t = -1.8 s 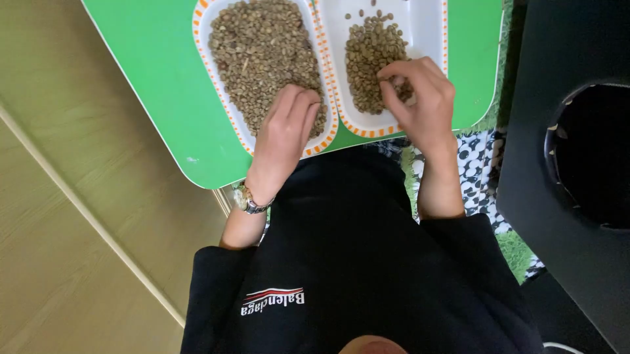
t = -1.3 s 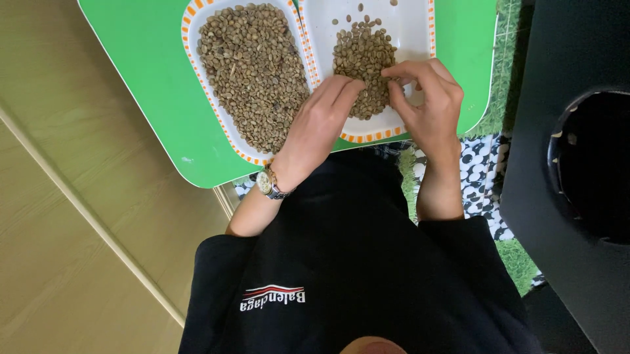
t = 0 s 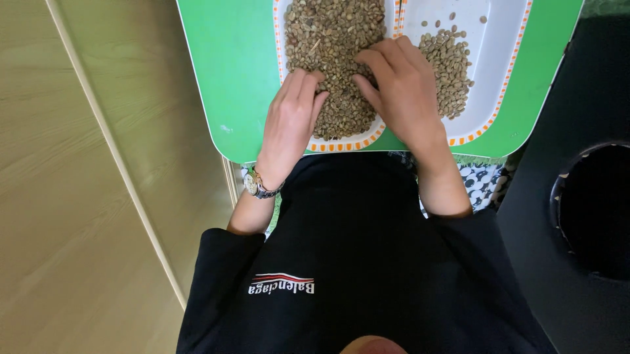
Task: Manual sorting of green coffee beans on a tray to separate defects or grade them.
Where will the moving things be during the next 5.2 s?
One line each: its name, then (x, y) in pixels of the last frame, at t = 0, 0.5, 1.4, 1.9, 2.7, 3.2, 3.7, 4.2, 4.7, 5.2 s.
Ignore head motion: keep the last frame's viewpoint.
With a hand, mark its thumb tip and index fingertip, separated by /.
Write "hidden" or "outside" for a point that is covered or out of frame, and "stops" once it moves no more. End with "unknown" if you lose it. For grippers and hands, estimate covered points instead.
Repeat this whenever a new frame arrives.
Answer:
left hand: (324, 94)/(322, 79) (328, 90)/(329, 74) (347, 80)/(348, 75) (342, 79)/(345, 75) (387, 86)/(393, 86) (455, 102)/(463, 98) (435, 104)/(446, 96) (342, 109)/(331, 99) (342, 105)/(339, 92) (345, 98)/(347, 84)
right hand: (357, 77)/(358, 59) (351, 81)/(349, 70) (361, 52)/(368, 64) (357, 58)/(359, 61) (443, 85)/(449, 88) (439, 97)/(448, 97) (439, 96)/(445, 95) (367, 120)/(379, 108) (356, 102)/(369, 94) (356, 94)/(365, 92)

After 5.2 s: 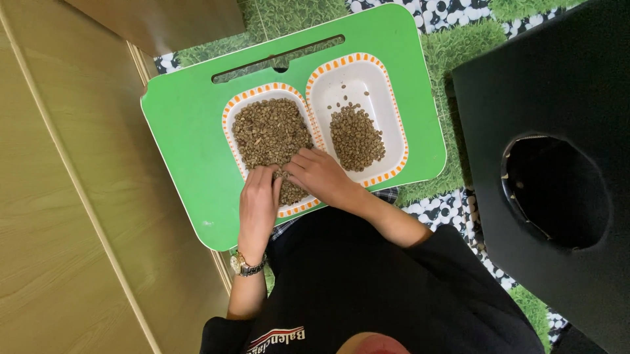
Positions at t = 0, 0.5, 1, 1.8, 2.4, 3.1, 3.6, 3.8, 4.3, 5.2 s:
green coffee bean: hidden hidden hidden hidden (273, 168) (281, 167) (360, 143) (375, 144) (369, 156) (378, 162)
green coffee bean: hidden hidden hidden hidden (267, 170) (275, 168) (302, 157) (334, 158) (367, 159) hidden
left hand: (281, 180)/(279, 170) (280, 177)/(280, 169) (280, 173)/(280, 167) (273, 175)/(271, 167) (267, 171)/(265, 164) (275, 170)/(275, 166) (299, 160)/(301, 154) (335, 160)/(336, 156) (369, 159)/(368, 158) (367, 168)/(365, 150)
right hand: (288, 175)/(294, 171) (287, 172)/(292, 167) (288, 170)/(292, 167) (288, 171)/(281, 167) (279, 167)/(272, 164) (288, 165)/(283, 162) (365, 144)/(361, 141) (379, 145)/(375, 141) (371, 153)/(365, 155) (377, 162)/(380, 160)

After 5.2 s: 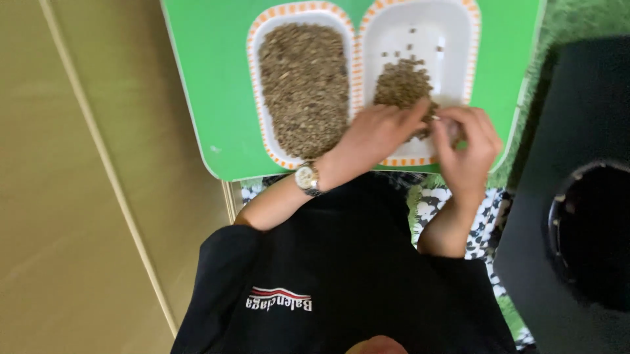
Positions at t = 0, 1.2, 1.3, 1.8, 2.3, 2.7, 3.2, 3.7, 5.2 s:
left hand: (420, 121)/(428, 97) (288, 95)/(284, 83) (290, 96)/(287, 83) (301, 78)/(302, 70) (301, 74)/(301, 64) (300, 70)/(298, 66) (332, 91)/(330, 86) (334, 104)/(332, 98) (279, 113)/(278, 101)
right hand: (434, 118)/(438, 115) (303, 73)/(302, 64) (303, 73)/(304, 64) (360, 72)/(367, 65) (423, 79)/(435, 84) (421, 78)/(431, 81) (337, 89)/(346, 82) (334, 99)/(338, 101) (290, 107)/(285, 97)

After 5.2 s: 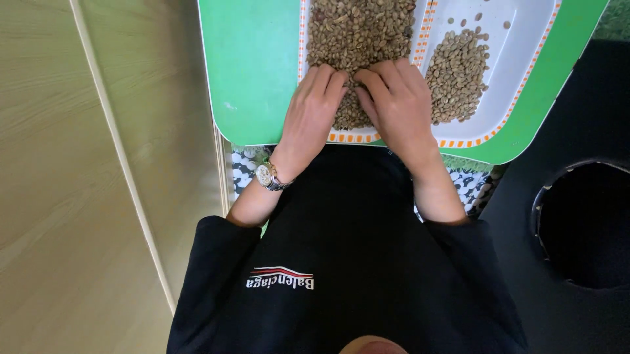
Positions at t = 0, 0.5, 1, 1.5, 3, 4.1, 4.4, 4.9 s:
green coffee bean: hidden (357, 86) (472, 88) (500, 105) hidden hidden hidden hidden
green coffee bean: hidden hidden hidden hidden (356, 108) (365, 92) (365, 91) (387, 95)
green coffee bean: hidden hidden hidden hidden (349, 108) (351, 94) (349, 93) (358, 95)
left hand: (343, 92)/(347, 78) (346, 92)/(345, 85) (388, 107)/(383, 103) (460, 135)/(457, 132) (351, 107)/(348, 101) (350, 100)/(352, 91) (349, 99)/(346, 92) (358, 99)/(350, 96)
right hand: (359, 87)/(358, 74) (359, 84)/(361, 80) (473, 89)/(482, 90) (498, 107)/(506, 106) (357, 104)/(359, 102) (364, 95)/(367, 84) (365, 90)/(366, 82) (384, 95)/(391, 90)

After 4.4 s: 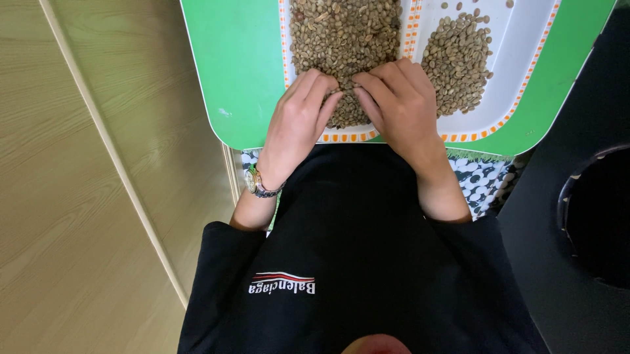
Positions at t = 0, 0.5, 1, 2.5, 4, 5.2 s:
green coffee bean: (355, 86) (379, 89) (495, 94) hidden hidden hidden
green coffee bean: (338, 89) (347, 91) (434, 105) hidden hidden hidden
left hand: (339, 96)/(335, 89) (348, 95)/(339, 93) (435, 109)/(425, 106) (343, 110)/(344, 100) (434, 126)/(445, 127) (338, 94)/(339, 87)
right hand: (356, 85)/(356, 77) (376, 89)/(383, 83) (488, 97)/(501, 92) (367, 111)/(374, 102) (470, 103)/(481, 112) (377, 68)/(376, 66)

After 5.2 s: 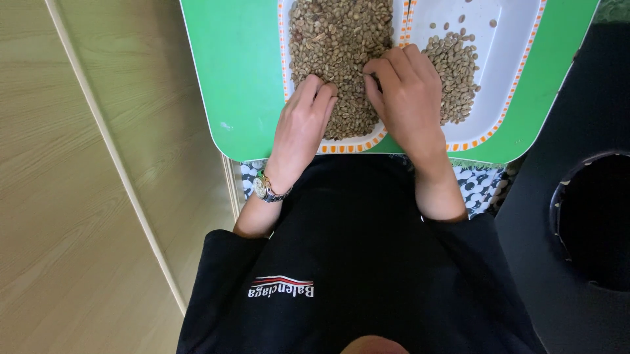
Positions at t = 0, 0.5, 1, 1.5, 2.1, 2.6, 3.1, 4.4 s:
green coffee bean: (366, 74) (452, 91) (470, 104) hidden hidden hidden hidden hidden
green coffee bean: hidden hidden hidden hidden (374, 74) (433, 93) (472, 98) hidden
left hand: (334, 99)/(334, 92) (372, 110)/(367, 110) (453, 133)/(435, 136) (337, 96)/(335, 91) (337, 92)/(335, 86) (341, 90)/(342, 85) (405, 124)/(414, 115) (335, 112)/(339, 97)
right hand: (369, 73)/(368, 70) (457, 88)/(456, 91) (470, 101)/(476, 104) (372, 67)/(372, 59) (375, 76)/(375, 71) (436, 96)/(443, 91) (470, 100)/(483, 99) (355, 112)/(352, 93)

